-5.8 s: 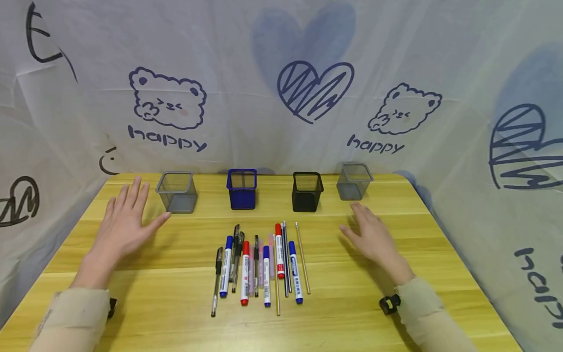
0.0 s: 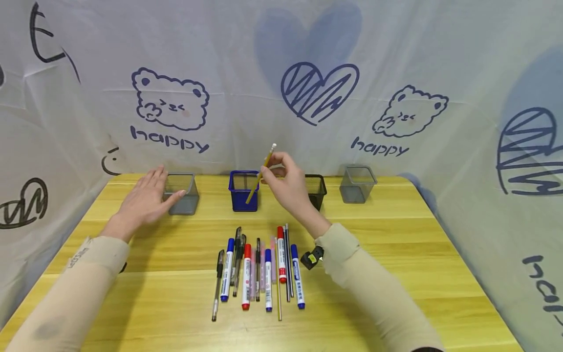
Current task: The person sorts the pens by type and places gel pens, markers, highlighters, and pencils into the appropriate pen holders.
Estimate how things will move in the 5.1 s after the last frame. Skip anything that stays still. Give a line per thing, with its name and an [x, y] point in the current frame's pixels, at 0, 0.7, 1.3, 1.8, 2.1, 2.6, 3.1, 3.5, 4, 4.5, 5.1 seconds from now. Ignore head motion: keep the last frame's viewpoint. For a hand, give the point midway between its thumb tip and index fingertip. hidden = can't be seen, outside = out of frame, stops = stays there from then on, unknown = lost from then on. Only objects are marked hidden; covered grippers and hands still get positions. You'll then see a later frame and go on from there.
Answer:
yellow pencil with white eraser: [261, 173] [220, 161] [203, 170] [191, 185] [186, 193] stops
right hand: [262, 166] [225, 154] [210, 161] [201, 176] [198, 178] [203, 181] [219, 184] [243, 193] [267, 211] [278, 224] [282, 228]

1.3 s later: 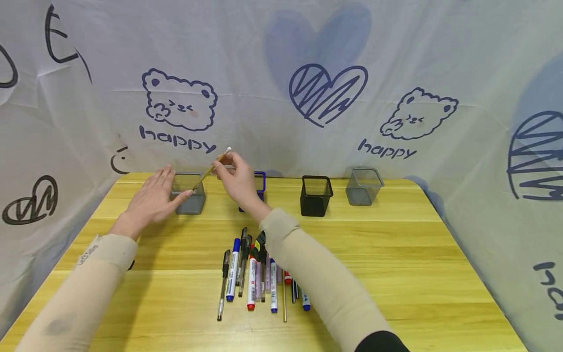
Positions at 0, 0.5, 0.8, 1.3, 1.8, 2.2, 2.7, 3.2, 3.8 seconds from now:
yellow pencil with white eraser: [210, 170] [199, 185] [193, 192] stops
dark blue pencil with white eraser: [296, 291] [296, 291] [296, 291] [296, 291] [296, 291] [296, 291] [296, 291] [296, 291] [300, 266]
right hand: [217, 161] [209, 176] [205, 178] [211, 181] [227, 184] [250, 193] [273, 211] [284, 225] [288, 229]

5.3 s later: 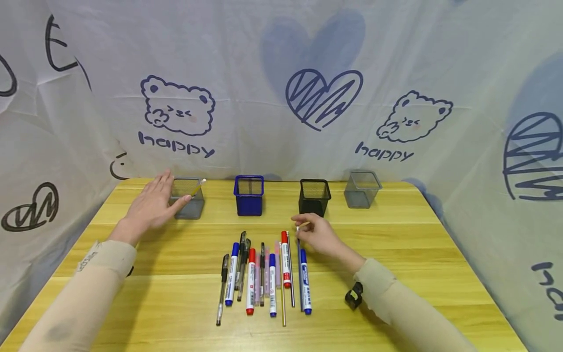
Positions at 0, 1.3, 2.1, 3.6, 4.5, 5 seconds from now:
dark blue pencil with white eraser: [300, 268] [288, 247] [262, 194] [208, 179] [194, 193] [191, 194]
right hand: [292, 224] [293, 209] [282, 181] [226, 165] [209, 177] [207, 179]

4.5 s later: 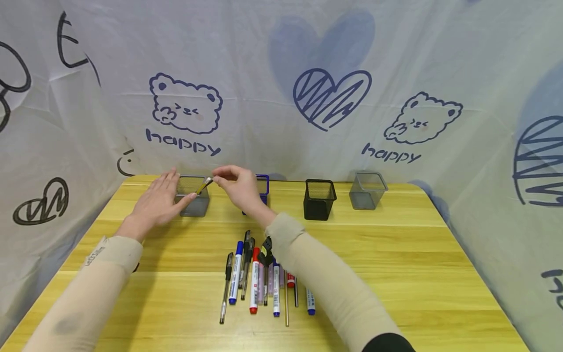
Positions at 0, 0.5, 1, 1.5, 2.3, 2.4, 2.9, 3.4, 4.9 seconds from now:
dark blue pencil with white eraser: [296, 292] [296, 292] [296, 292] [296, 292] [296, 292] [296, 292] [296, 292] [299, 268] [316, 261]
right hand: [216, 175] [213, 178] [225, 177] [252, 186] [285, 217] [287, 221] [291, 232] [289, 235] [292, 228]

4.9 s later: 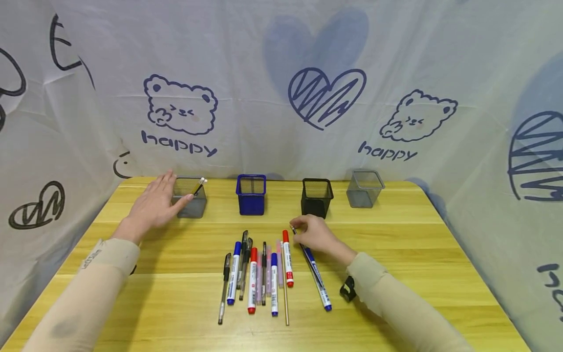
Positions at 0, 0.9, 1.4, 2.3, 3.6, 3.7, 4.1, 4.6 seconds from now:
dark blue pencil with white eraser: [308, 260] [295, 244] [281, 217] [252, 174] [207, 177] [205, 179] [200, 186] [195, 193]
right hand: [290, 228] [292, 205] [287, 183] [269, 158] [223, 158] [220, 160] [214, 167] [209, 176]

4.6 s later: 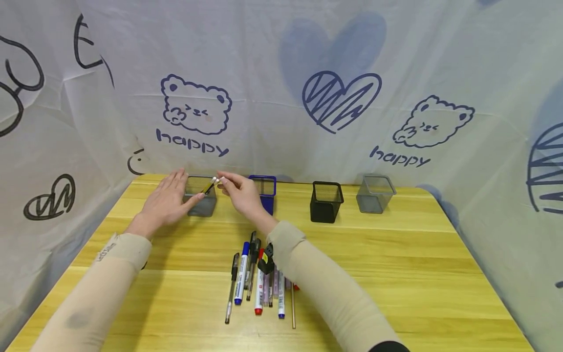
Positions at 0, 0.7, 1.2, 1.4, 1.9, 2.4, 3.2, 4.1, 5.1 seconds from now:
yellow pencil with white eraser: [293, 301] [293, 301] [293, 301] [293, 301] [293, 301] [293, 301] [293, 301] [295, 290] [303, 287]
right hand: [221, 176] [228, 179] [248, 183] [258, 188] [277, 205] [284, 228] [288, 245] stops

